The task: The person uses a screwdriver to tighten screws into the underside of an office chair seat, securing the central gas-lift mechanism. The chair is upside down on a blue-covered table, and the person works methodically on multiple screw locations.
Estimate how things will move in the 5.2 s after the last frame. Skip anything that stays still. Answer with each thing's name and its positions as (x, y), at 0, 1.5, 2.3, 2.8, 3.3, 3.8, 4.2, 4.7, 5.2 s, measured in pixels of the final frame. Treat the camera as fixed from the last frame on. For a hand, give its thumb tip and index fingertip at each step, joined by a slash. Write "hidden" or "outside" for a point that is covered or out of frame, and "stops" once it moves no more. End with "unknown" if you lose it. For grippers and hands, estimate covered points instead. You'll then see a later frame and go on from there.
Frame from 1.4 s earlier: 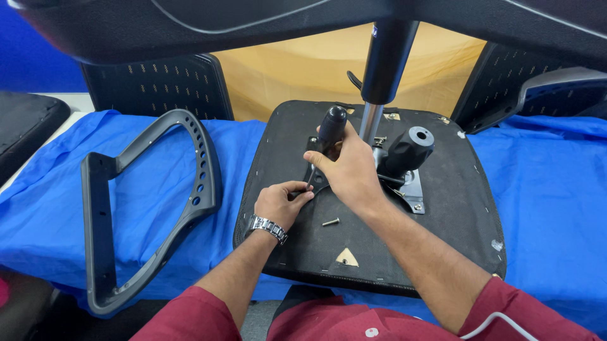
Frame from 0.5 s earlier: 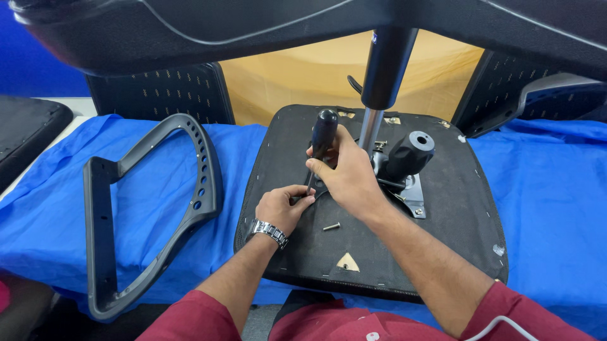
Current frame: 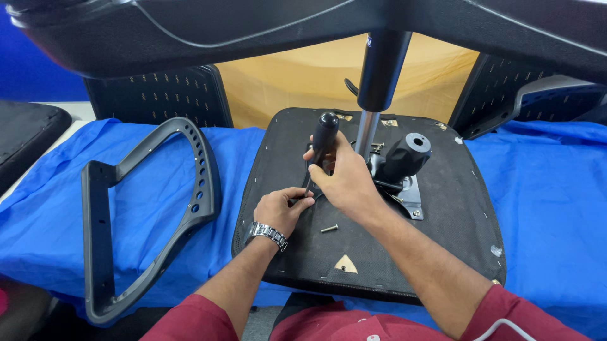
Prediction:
black-handled screwdriver: (320, 150) (314, 151) (313, 153) (308, 155) (310, 158) (310, 157) (315, 156) (317, 152) (320, 149)
right hand: (310, 166)/(315, 141) (303, 163)/(311, 145) (298, 169)/(312, 149) (297, 171)/(311, 158) (294, 172)/(310, 157) (297, 168)/(308, 149) (303, 165)/(306, 146) (306, 161)/(314, 146) (308, 159)/(319, 142)

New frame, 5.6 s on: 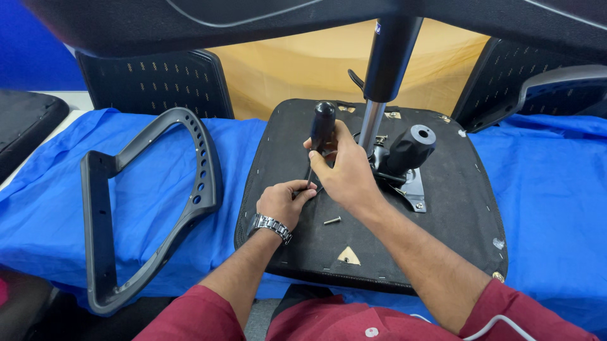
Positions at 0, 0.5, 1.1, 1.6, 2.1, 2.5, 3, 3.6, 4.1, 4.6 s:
right hand: (309, 151)/(315, 135) (307, 152)/(315, 135) (302, 157)/(316, 143) (308, 158)/(323, 145) (311, 153)/(321, 135) (309, 156)/(324, 143) (307, 158)/(317, 139) (314, 155)/(322, 125) (314, 153)/(321, 124) (313, 151)/(323, 134)

